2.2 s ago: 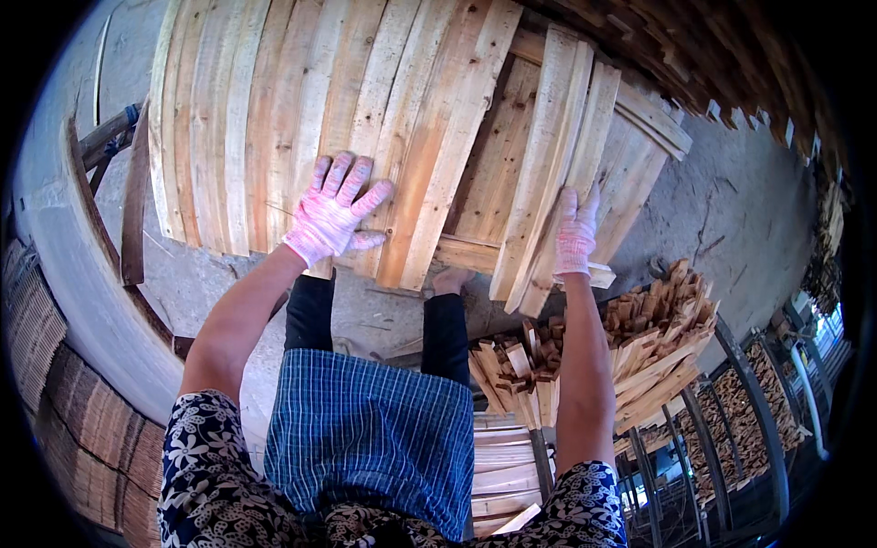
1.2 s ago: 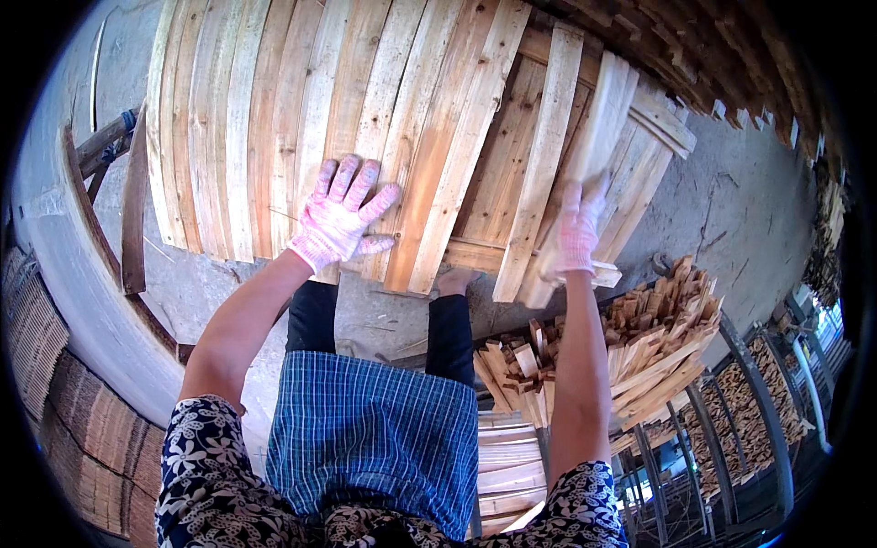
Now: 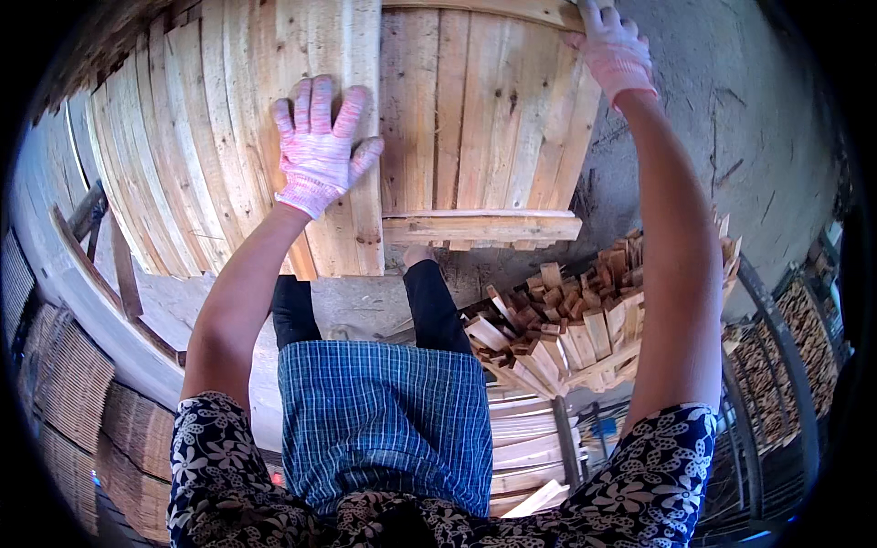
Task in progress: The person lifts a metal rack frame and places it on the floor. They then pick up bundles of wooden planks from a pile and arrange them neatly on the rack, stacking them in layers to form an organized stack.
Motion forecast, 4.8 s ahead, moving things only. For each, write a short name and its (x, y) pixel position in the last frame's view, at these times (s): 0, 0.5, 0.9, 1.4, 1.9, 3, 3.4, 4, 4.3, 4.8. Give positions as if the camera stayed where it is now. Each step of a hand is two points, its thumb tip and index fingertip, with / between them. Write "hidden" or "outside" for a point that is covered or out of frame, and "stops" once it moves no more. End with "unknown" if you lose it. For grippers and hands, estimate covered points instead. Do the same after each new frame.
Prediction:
bundle of tan wooden slats: hidden (648, 326) (655, 325) (574, 393) (646, 336) (530, 424) (315, 373) (209, 286) (135, 95) (148, 72)
pair of pale wooden slats: hidden hidden hidden (691, 374) (683, 360) (501, 389) (314, 377) (238, 313) (242, 302) (232, 268)
left hand: (372, 142)/(362, 90) (355, 117)/(349, 74) (584, 295)/(599, 280) (690, 347)/(703, 346) (673, 316)/(690, 314) (426, 471)/(425, 412) (352, 407)/(300, 352) (231, 284)/(232, 277) (226, 302)/(241, 292) (217, 262)/(240, 249)
right hand: (584, 34)/(590, 6) (474, 343)/(488, 326) (593, 335)/(620, 341) (546, 371)/(544, 369) (633, 325)/(611, 332) (496, 409)/(514, 372) (314, 341)/(331, 288) (261, 314)/(251, 244) (186, 82)/(158, 65) (204, 54)/(178, 45)

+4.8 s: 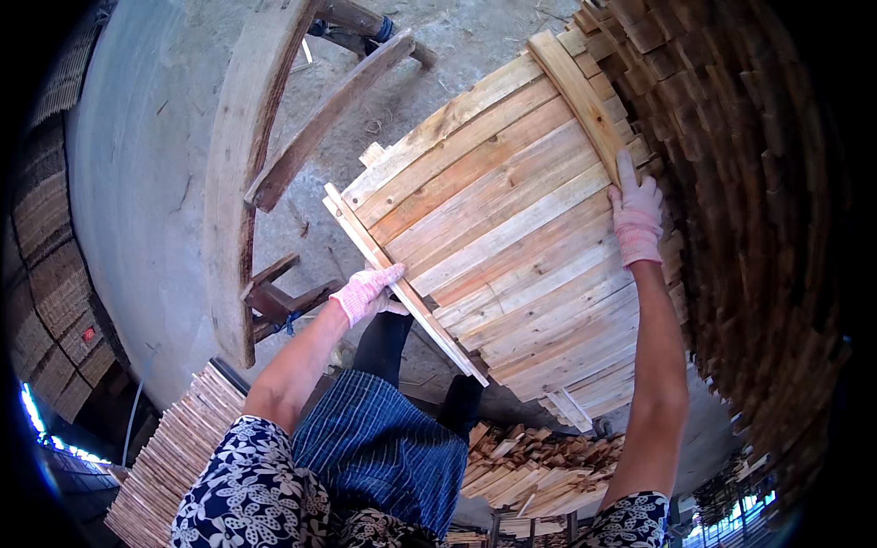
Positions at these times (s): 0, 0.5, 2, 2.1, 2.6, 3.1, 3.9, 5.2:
bundle of tan wooden slats: (592, 116) (612, 133) (648, 197) stops
pair of pale wooden slats: (403, 288) (401, 284) (490, 316) stops
bundle of knotty planks: hidden hidden hidden hidden (513, 482) (544, 500) (518, 471) (629, 407)
left hand: (397, 269)/(404, 267) (404, 265)/(410, 266) (520, 287)/(543, 260) (542, 343)/(558, 316) (585, 496)/(599, 486) (550, 498)/(569, 476) (500, 483)/(517, 460) (589, 370)/(600, 342)
right hand: (614, 191)/(620, 154) (627, 184)/(629, 150) (525, 402)/(545, 389) (531, 441)/(543, 435) (520, 471)/(510, 471) (536, 498)/(537, 483) (499, 474)/(492, 468) (594, 426)/(619, 428)

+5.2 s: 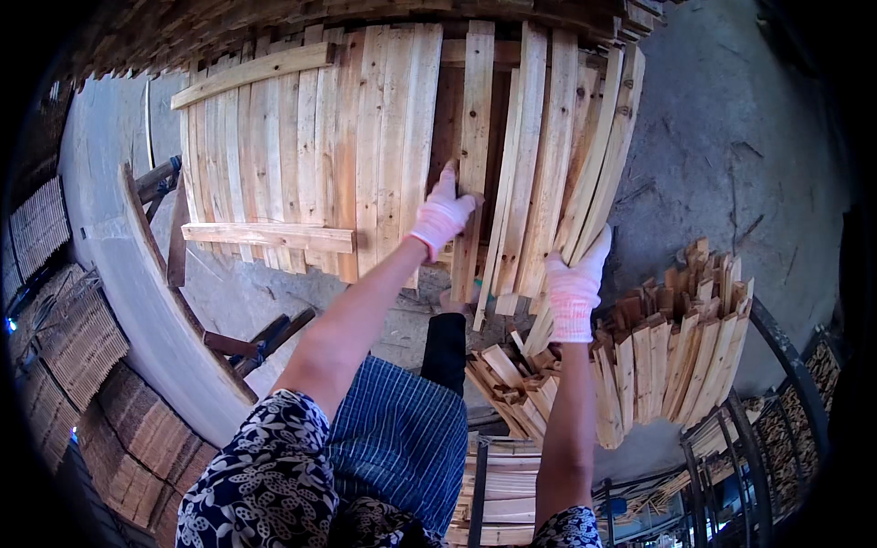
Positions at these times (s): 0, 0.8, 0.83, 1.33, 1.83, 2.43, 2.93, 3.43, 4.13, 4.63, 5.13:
bundle of knotty planks: (582, 185) (602, 186) (603, 186) (595, 188) (513, 172) (518, 171) (508, 166) (543, 170) (582, 197) (591, 177) (538, 203)
narrow knotty plank: (473, 158) (442, 151) (442, 151) (442, 151) (442, 151) (442, 151) (442, 151) (442, 151) hidden hidden hidden
broad pale plank: (521, 164) (521, 164) (521, 170) (491, 162) (369, 181) (346, 155) (386, 159) (390, 155) (444, 164) (534, 168) hidden
left hand: (472, 195)/(453, 160) (528, 174)/(499, 131) (533, 173)/(497, 133) (509, 168)/(483, 149) (394, 185)/(353, 147) (363, 142)/(332, 101) (402, 155)/(382, 109) (409, 156)/(391, 114) (455, 178)/(441, 127) (555, 176)/(537, 134) (574, 73)/(580, 48)
right hand: (556, 252)/(609, 225) (578, 219)/(629, 197) (577, 219)/(628, 197) (579, 225)/(621, 199) (497, 227)/(534, 192) (504, 182)/(550, 147) (483, 169)/(542, 149) (523, 164)/(578, 152) (562, 208)/(598, 186) (569, 171)/(600, 155) (554, 270)/(585, 255)

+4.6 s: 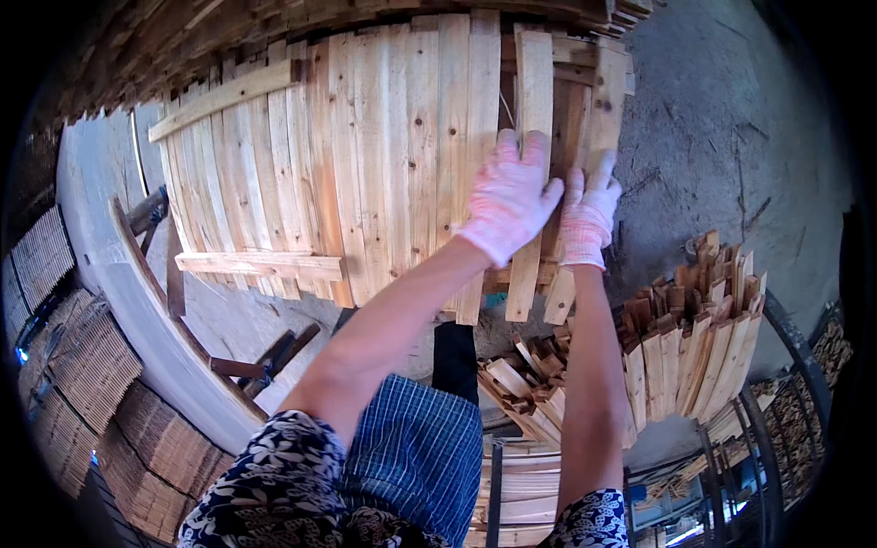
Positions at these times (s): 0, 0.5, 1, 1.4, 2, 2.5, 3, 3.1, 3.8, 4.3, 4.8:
bundle of knotty planks: (593, 178) (536, 214) (536, 214) (536, 214) (536, 214) (536, 214) hidden hidden hidden hidden hidden
thick bundle of mixed planks: hidden hidden (546, 410) (554, 408) (536, 413) (528, 430) (439, 215) (430, 208) (447, 209) (447, 209) (431, 171)
few grey-streaked slats: hidden hidden hidden hidden (565, 391) (545, 416) (389, 167) (380, 181) (323, 189) (379, 184) (251, 190)
single knotty tan plank: hidden hidden hidden hidden hidden hidden hidden hidden (577, 198) (559, 185) (559, 185)
single light wooden plank: hidden hidden hidden hidden hidden hidden hidden hidden (477, 208) (483, 200) (421, 174)
left hand: (553, 183)/(531, 138) (568, 63)/(573, 35) (610, 204)/(632, 170) (586, 369)/(577, 333) (502, 428)/(503, 387) (487, 467)/(507, 412) (426, 286)/(380, 244) (412, 265)/(370, 235) (376, 278)/(349, 258) (397, 267)/(364, 246) (290, 267)/(267, 260)
right hand: (570, 173)/(602, 153) (556, 285)/(590, 266) (553, 420)/(537, 417) (540, 414)/(539, 424) (511, 436)/(509, 411) (501, 465)/(495, 424) (449, 264)/(506, 231) (446, 256)/(504, 221) (576, 200)/(609, 179) (493, 206)/(530, 173) (405, 188)/(408, 144)

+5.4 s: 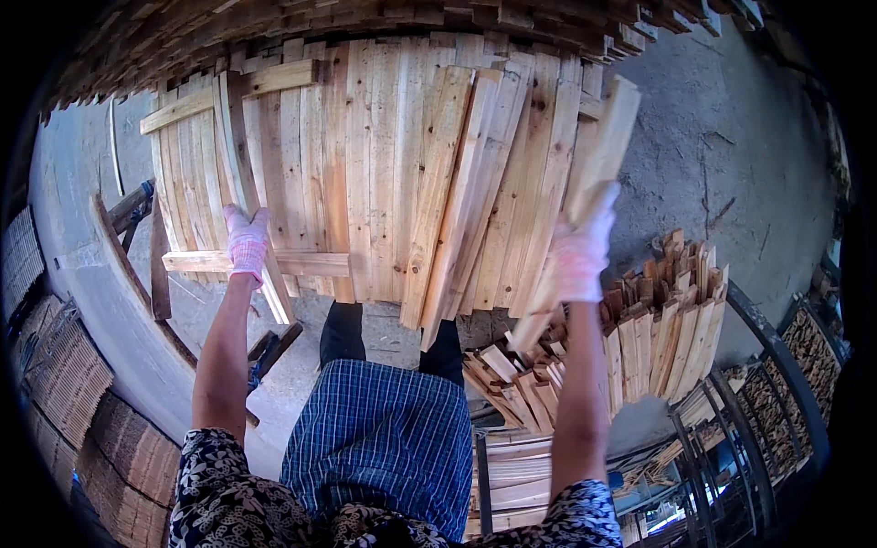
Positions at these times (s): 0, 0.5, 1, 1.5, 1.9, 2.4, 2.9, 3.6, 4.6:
thick bundle of mixed planks: (459, 199) (459, 199) (448, 198) (586, 236) (594, 193) (589, 209) (555, 308) (608, 230) (606, 270)
few grey-streaked slats: (244, 192) (242, 201) (412, 184) (400, 180) (403, 179) (411, 192) (509, 284) (447, 344) (428, 348)
single light wooden plank: (582, 212) (557, 194) (557, 194) hidden hidden hidden hidden hidden hidden
left hand: (265, 207)/(233, 204) (259, 208)/(229, 204) (419, 222)/(390, 203) (409, 211)/(364, 180) (420, 215)/(367, 185) (437, 203)/(389, 180) (540, 315)/(533, 288) (455, 341)/(459, 336) (435, 348)/(443, 336)
right hand: (561, 215)/(610, 187) (529, 162)/(557, 144) (435, 188)/(493, 186) (565, 216)/(603, 192) (589, 168)/(597, 159) (576, 164)/(610, 141) (542, 280)/(544, 237) (614, 174)/(627, 159) (592, 222)/(614, 181)

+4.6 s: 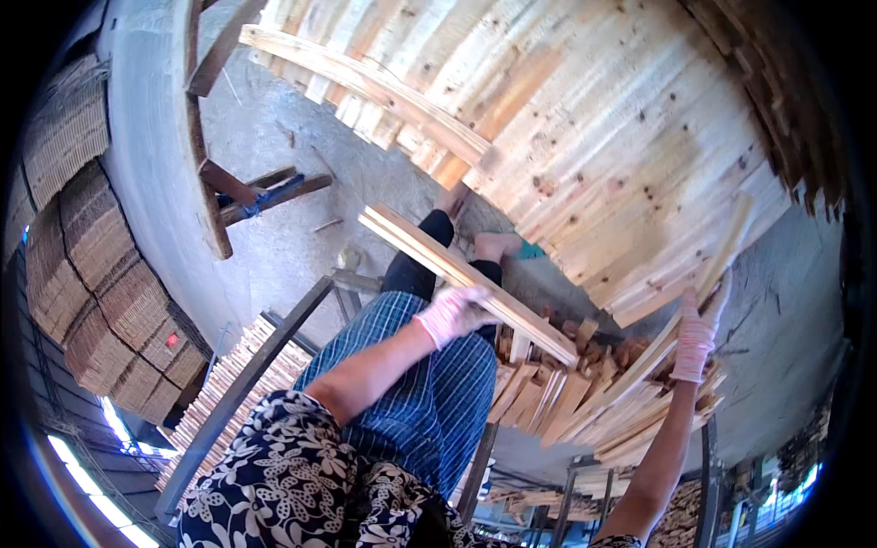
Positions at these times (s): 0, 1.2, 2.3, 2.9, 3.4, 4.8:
thick bundle of mixed planks: (671, 329) (708, 87) (754, 178) stops
few grey-streaked slats: (469, 285) (479, 289) (574, 243) (559, 237) (609, 295) (609, 295)
loose bunch of pale planks: hidden hidden (530, 393) (530, 393) (530, 393) (522, 412)
left hand: (483, 292)/(490, 283) (502, 338)/(507, 318) (382, 95)/(405, 77) (387, 85)/(406, 71) (533, 226)/(543, 206) (495, 408)/(524, 378)
right hand: (691, 284)/(724, 268) (693, 90)/(674, 40) (596, 279)/(586, 250) (566, 258)/(552, 231) (547, 357)/(575, 357) (482, 385)/(492, 360)

